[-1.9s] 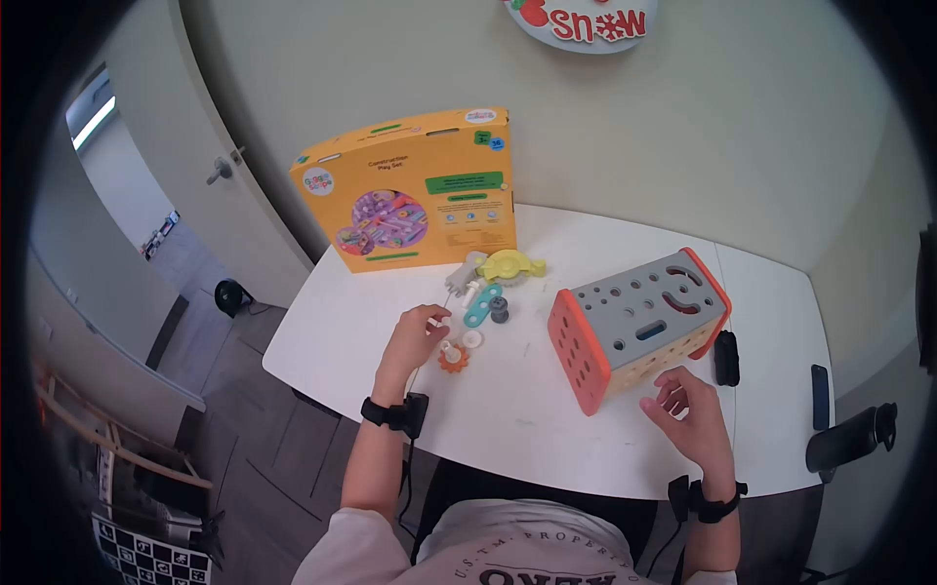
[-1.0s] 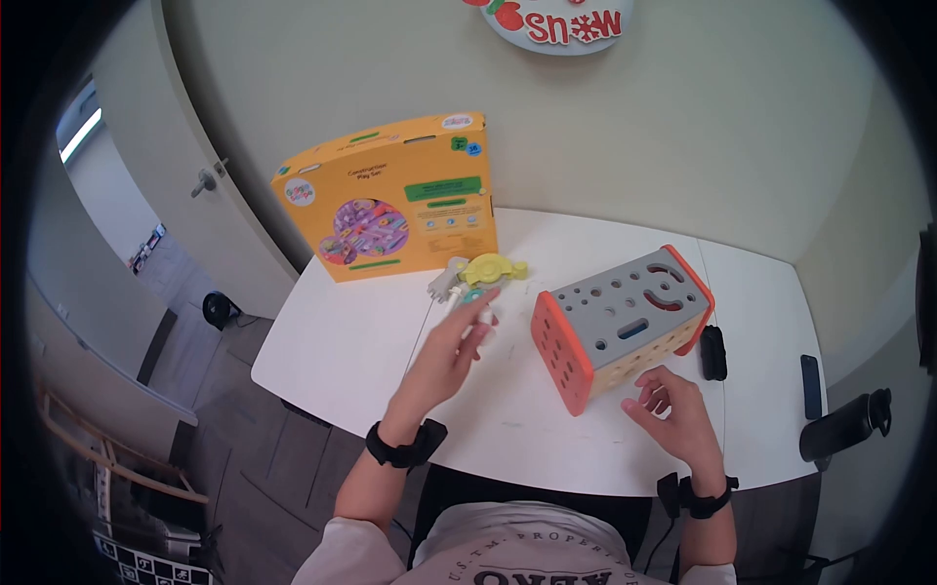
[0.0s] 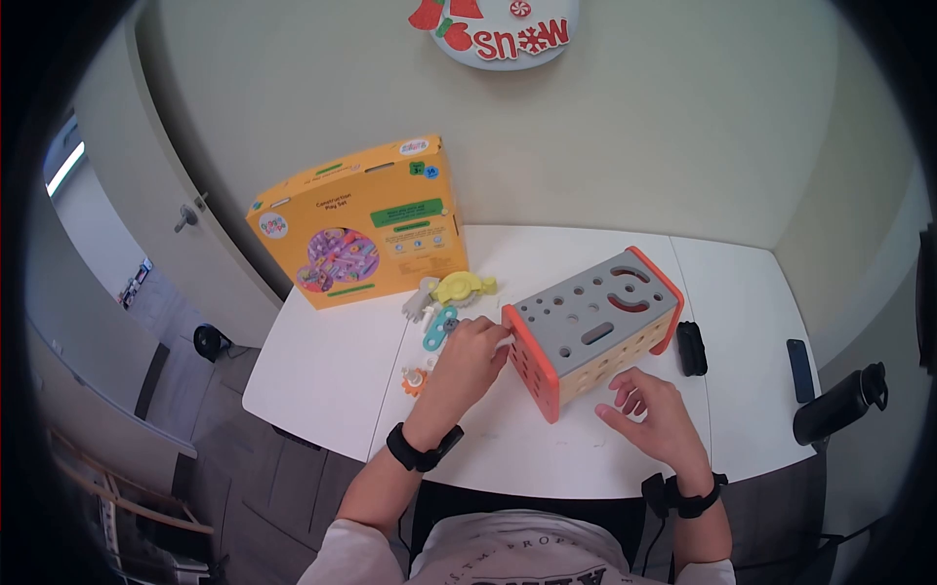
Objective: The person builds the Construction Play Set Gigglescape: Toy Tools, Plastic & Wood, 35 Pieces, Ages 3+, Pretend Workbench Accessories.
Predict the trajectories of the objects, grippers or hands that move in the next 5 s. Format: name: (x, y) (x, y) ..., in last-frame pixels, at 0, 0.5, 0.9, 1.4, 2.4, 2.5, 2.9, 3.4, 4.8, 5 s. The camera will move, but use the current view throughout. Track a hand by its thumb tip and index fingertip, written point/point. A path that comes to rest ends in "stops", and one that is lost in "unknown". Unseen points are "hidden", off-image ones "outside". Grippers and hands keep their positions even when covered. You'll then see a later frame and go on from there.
white toy bolt: (413, 377) (413, 377) (414, 376) (526, 437) (550, 426) (552, 425) (550, 426) (546, 428) (613, 382) (612, 385)
orange toy gear: (414, 383) (414, 383) (414, 383) (414, 383) (468, 396) (474, 397) (505, 403) (545, 422) (619, 385) (607, 381)
left hand: (506, 350)/(504, 337) (500, 367)/(497, 328) (412, 385)/(413, 368) (505, 440)/(516, 428) (431, 395)/(429, 380) (436, 400)/(436, 385) (493, 425)/(506, 386) (531, 442)/(548, 406) (545, 409)/(559, 372) (541, 412)/(552, 378)
right hand: (598, 412)/(618, 393) (598, 414)/(616, 394) (590, 418)/(606, 398) (554, 449)/(553, 408) (557, 455)/(566, 428) (558, 454)/(566, 428) (557, 454)/(565, 428) (548, 455)/(553, 412) (609, 404)/(612, 376) (598, 401)/(617, 369)

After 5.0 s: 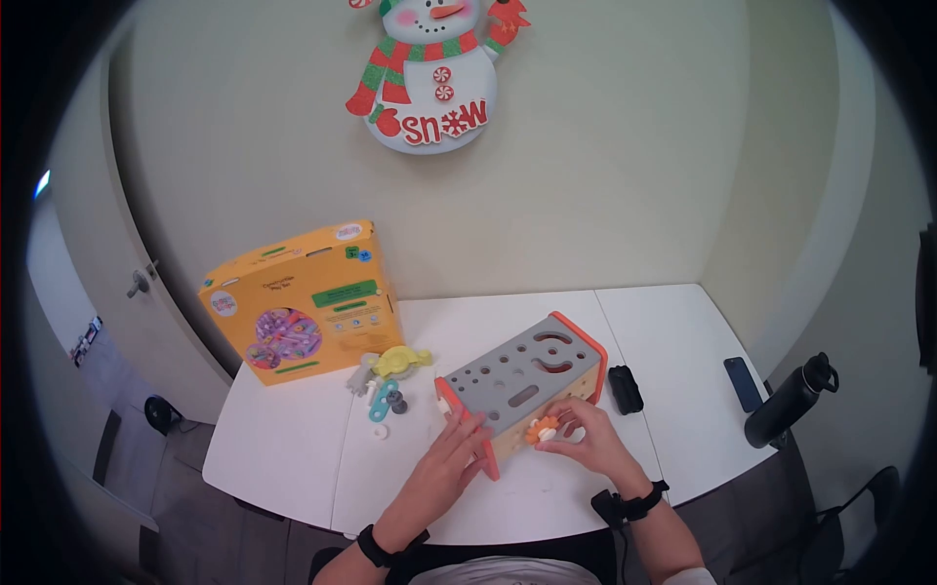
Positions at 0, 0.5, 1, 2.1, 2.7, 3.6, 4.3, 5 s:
wooden toy toolbox with orange ends: (521, 388) (517, 393) (522, 397) (522, 397) (522, 397) (520, 400) (511, 395) (513, 409)
white toy bolt: (546, 433) (531, 439) (528, 445) hidden hidden (530, 443) (510, 433) (491, 395)
orange toy gear: (540, 430) (523, 434) (522, 439) (527, 435) (527, 435) (524, 437) (505, 427) (489, 399)
gray toy bolt: (397, 399) (397, 399) (397, 399) (486, 471) (541, 453) (565, 415) (551, 403) (534, 377)
left hand: (484, 465)/(488, 433) (476, 472)/(477, 443) (397, 438)/(394, 412) (480, 486)/(494, 458) (488, 483)/(492, 450) (476, 466)/(480, 430) (476, 482)/(465, 408) (468, 501)/(453, 407)
right hand: (536, 449)/(549, 419) (525, 456)/(543, 428) (539, 450)/(549, 432) (527, 488)/(525, 458) (541, 478)/(548, 455) (565, 448)/(582, 440) (539, 495)/(531, 434) (525, 471)/(516, 428)

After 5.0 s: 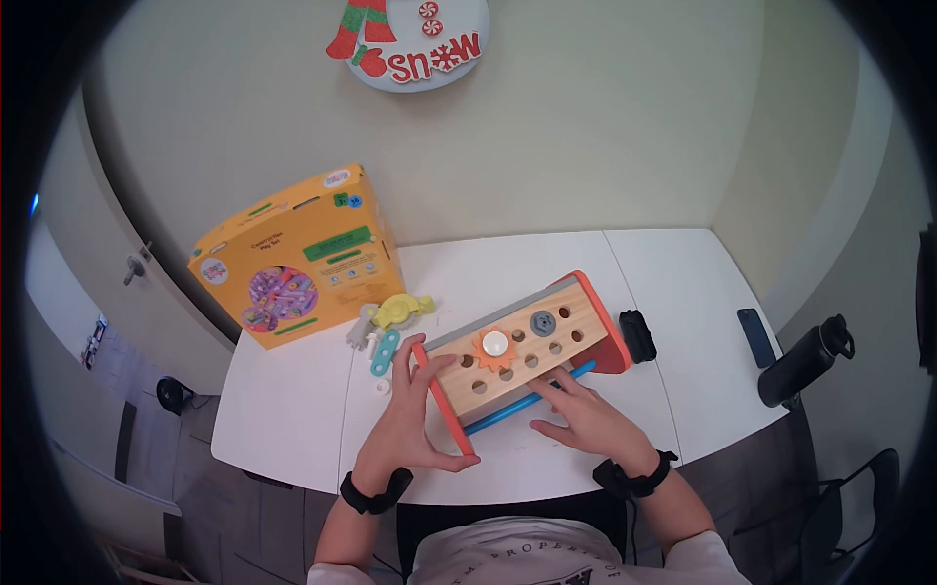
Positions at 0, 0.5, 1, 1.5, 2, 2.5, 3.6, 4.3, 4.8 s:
wooden toy toolbox with orange ends: (520, 358) (512, 368) (513, 375) (522, 394) (536, 400) (532, 389) (526, 378) (530, 388) (526, 381)
white toy bolt: hidden hidden (449, 398) (461, 423) (473, 448) (474, 440) hidden hidden hidden
white toy bolt: (495, 344) (466, 330) (469, 331) (480, 352) (502, 388) (496, 378) (489, 375) (489, 378) hidden
orange toy gear: (493, 348) (469, 341) (469, 340) (480, 351) hidden hidden hidden hidden hidden
gray toy bolt: (542, 323) (514, 317) (516, 319) (528, 352) (530, 374) (531, 398) (526, 364) (526, 368) hidden
white toy nut: (382, 386) (382, 386) (382, 386) (382, 386) (382, 386) hidden (500, 446) (499, 425) hidden
left hand: (473, 461)/(454, 359) (451, 439)/(435, 353) (436, 415)/(435, 353) (412, 373)/(438, 363) (443, 374)/(456, 375) (397, 383)/(388, 367) (496, 464)/(495, 446) (483, 452)/(430, 379) (477, 432)/(430, 362)
right hand: (534, 426)/(523, 380) (526, 419)/(520, 402) (527, 422)/(522, 404) (524, 418)/(519, 397) (534, 400)/(526, 381) (534, 382)/(545, 360) (507, 459)/(496, 430) (499, 430)/(500, 420) (489, 427)/(488, 417)

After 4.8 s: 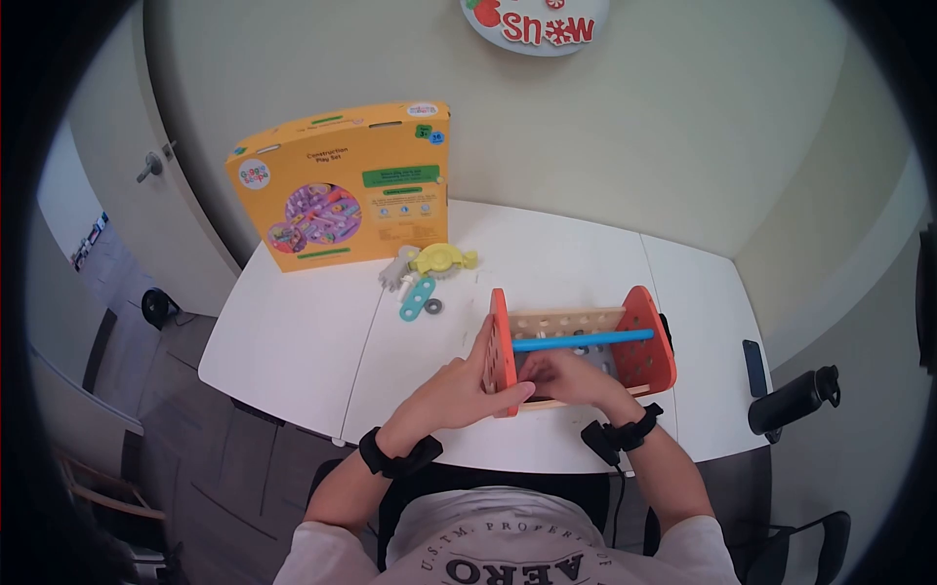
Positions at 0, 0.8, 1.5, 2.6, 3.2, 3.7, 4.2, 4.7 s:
right hand: (522, 391)/(522, 382) (523, 388)/(520, 388) (527, 387)/(520, 384) (521, 387)/(522, 383) (521, 382)/(520, 385) (521, 388)/(520, 389) (518, 382)/(514, 367) (516, 371)/(507, 363)

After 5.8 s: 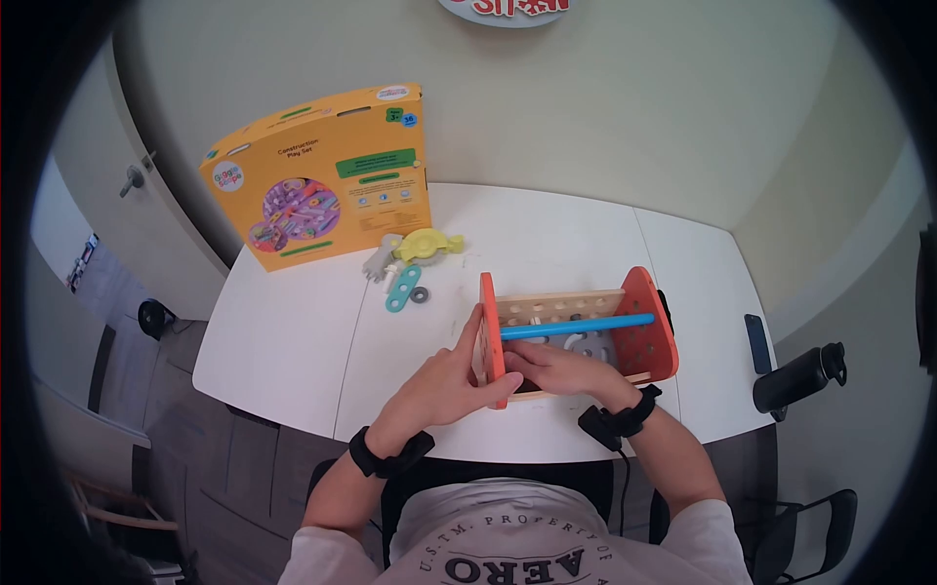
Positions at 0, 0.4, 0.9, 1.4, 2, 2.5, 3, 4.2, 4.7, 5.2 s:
wooden toy toolbox with orange ends: (575, 336) (575, 337) (577, 337) (576, 337) (559, 331) (558, 343) (547, 341) (534, 340) stops
white toy bolt: hidden hidden hidden hidden (529, 402) (529, 427) (537, 439) hidden (538, 437) (538, 436)
white toy bolt: hidden hidden hidden hidden (515, 334) (514, 352) (487, 357) (490, 362) stops
gray toy bolt: (575, 317) (575, 318) (577, 318) (566, 315) (553, 311) (548, 323) (495, 312) hidden (502, 322) (501, 321)
gray toy nut: (419, 294) (419, 294) (419, 294) (419, 294) (428, 304) (468, 316) (481, 310) (514, 310) (511, 314) (508, 317)
left hand: (516, 382)/(474, 305) (519, 383)/(472, 309) (514, 383)/(477, 306) (458, 325)/(444, 297) (426, 310)/(430, 300) (473, 327)/(471, 316) (482, 320)/(483, 304) (506, 328)/(507, 291) (495, 322)/(469, 304) (495, 322)/(477, 304)
right hand: (507, 354)/(497, 347) (506, 346)/(498, 344) (503, 372)/(493, 364) (521, 372)/(524, 371) (544, 393)/(525, 391) (571, 365)/(560, 345) (552, 371)/(516, 311) (522, 341)/(517, 315) (553, 332)/(553, 315) (525, 336)/(520, 320)

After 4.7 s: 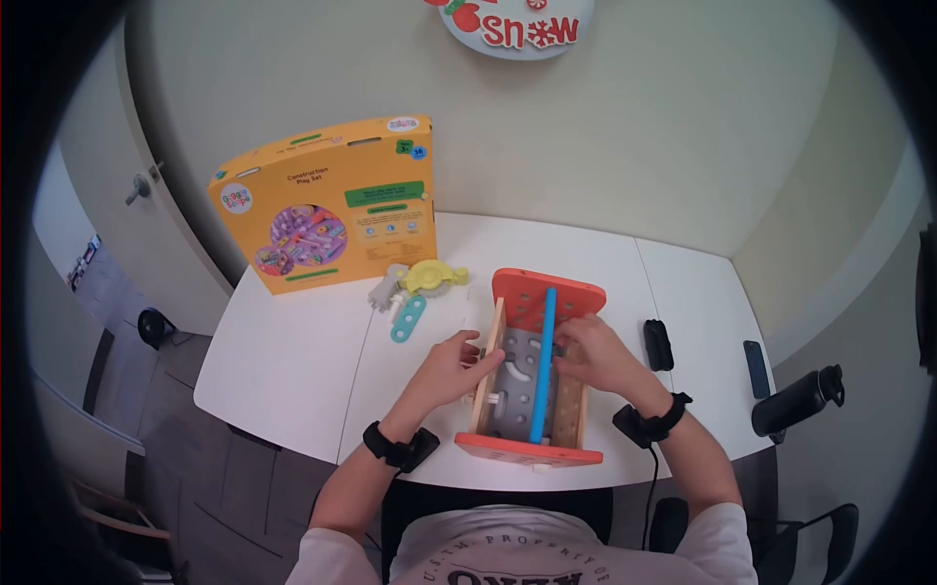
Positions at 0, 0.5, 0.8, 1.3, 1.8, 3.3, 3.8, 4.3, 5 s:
right hand: (556, 366)/(557, 349) (529, 369)/(523, 353) (513, 364)/(516, 343) (512, 353)/(526, 361) (513, 347)/(516, 345) (510, 333)/(508, 331) (512, 331)/(513, 328) (510, 340)/(513, 340) (511, 340)/(513, 328)

